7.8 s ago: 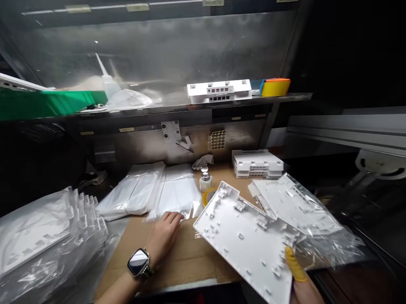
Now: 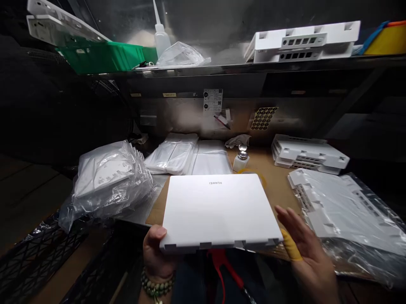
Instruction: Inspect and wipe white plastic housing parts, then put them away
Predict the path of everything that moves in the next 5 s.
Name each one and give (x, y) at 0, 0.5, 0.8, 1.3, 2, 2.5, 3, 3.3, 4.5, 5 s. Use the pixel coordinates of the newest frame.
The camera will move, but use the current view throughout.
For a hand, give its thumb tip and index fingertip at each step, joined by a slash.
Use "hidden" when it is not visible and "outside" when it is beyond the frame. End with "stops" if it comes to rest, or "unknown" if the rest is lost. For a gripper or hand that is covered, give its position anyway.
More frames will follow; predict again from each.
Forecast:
white plastic housing: (219, 211) (220, 218) (217, 219) (213, 225) (222, 228) (235, 233) (234, 231) (234, 230) (194, 190) (204, 193)
small white wiping block: (248, 182) (248, 182) (248, 182) (248, 182) (248, 182) (248, 182) (248, 182) (248, 182) (246, 178) (208, 212)
left hand: (164, 230)/(179, 212) (162, 239)/(177, 214) (163, 236)/(185, 206) (176, 213)/(174, 197) (181, 206)/(187, 202) (199, 240)/(202, 236) (201, 236)/(204, 234) (201, 235)/(204, 233) (180, 204)/(183, 193) (193, 209)/(200, 199)
right hand: (284, 240)/(286, 215) (285, 256)/(273, 236) (284, 255)/(272, 236) (274, 250)/(267, 230) (279, 255)/(271, 235) (283, 247)/(277, 224) (277, 246)/(274, 226) (276, 243)/(273, 224) (246, 175)/(247, 174) (212, 222)/(205, 215)

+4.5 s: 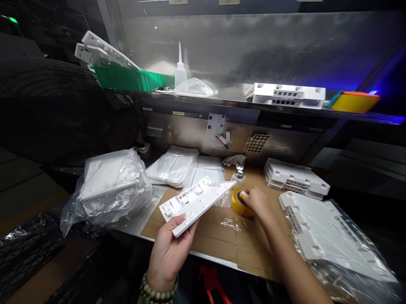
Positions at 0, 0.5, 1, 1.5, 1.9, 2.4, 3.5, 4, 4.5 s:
white plastic housing: (195, 203) (205, 207) (211, 209) (197, 207) (197, 210) (196, 208) hidden (210, 222) (231, 215)
small white wiping block: (242, 197) (209, 225) (203, 239) (214, 240) (198, 251) (245, 219) (250, 193) (253, 195) (246, 193)
left hand: (182, 215)/(183, 205) (194, 221)/(200, 212) (201, 225)/(208, 216) (195, 212)/(190, 199) (191, 211)/(191, 200) (175, 217)/(178, 200) unknown
right hand: (242, 194)/(243, 192) (214, 234)/(210, 226) (216, 242)/(212, 236) (224, 251)/(218, 238) (204, 259)/(197, 250) (250, 229)/(245, 221) (262, 202)/(256, 194) (263, 205)/(260, 196) (255, 203)/(256, 196)

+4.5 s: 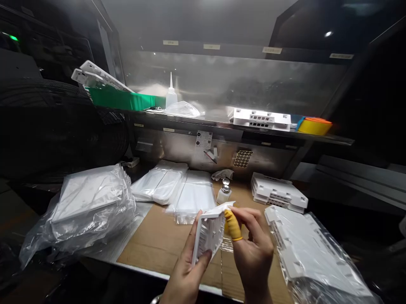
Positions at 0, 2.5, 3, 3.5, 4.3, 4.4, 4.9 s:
white plastic housing: (211, 232) hidden hidden hidden (251, 261) (241, 258) (220, 238)

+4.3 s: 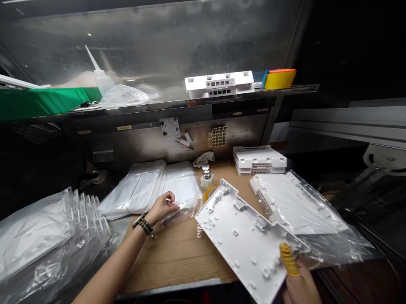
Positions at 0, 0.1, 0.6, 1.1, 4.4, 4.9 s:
white plastic housing: (244, 236) (235, 238) (209, 228) (197, 229) (297, 209) (297, 209)
white plastic housing: hidden hidden hidden hidden (313, 173) outside
clear plastic bag: (181, 193) (181, 192) (178, 194) (178, 200) (309, 223) (309, 223)
left hand: (180, 203)/(176, 204) (182, 203)/(179, 205) (167, 194)/(176, 199) (180, 195)/(187, 182) unknown
right hand: (272, 252)/(270, 251) (259, 249)/(257, 249) (218, 242)/(218, 222) (213, 260)/(212, 236) outside (217, 280)/(209, 271)

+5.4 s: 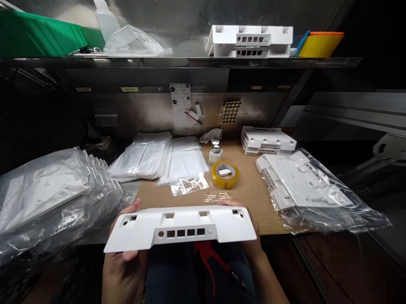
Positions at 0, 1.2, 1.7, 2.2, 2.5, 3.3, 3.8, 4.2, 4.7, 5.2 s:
white plastic housing: (183, 226) (206, 225) (172, 224) (168, 225) (163, 227) (168, 228) (169, 230) (174, 224) (179, 216) (184, 225)
small white wiping block: (225, 172) (225, 172) (224, 172) (233, 171) (213, 212) (205, 219) (218, 214) (236, 207) (241, 199) (237, 197)
right hand: (227, 218)/(227, 203) (247, 220)/(250, 205) (226, 173)/(223, 170) (233, 179)/(232, 169) (210, 225)/(206, 207) (198, 221)/(196, 214) (209, 216)/(210, 210) (230, 215)/(232, 207) (239, 201)/(237, 196) (235, 199)/(229, 191)

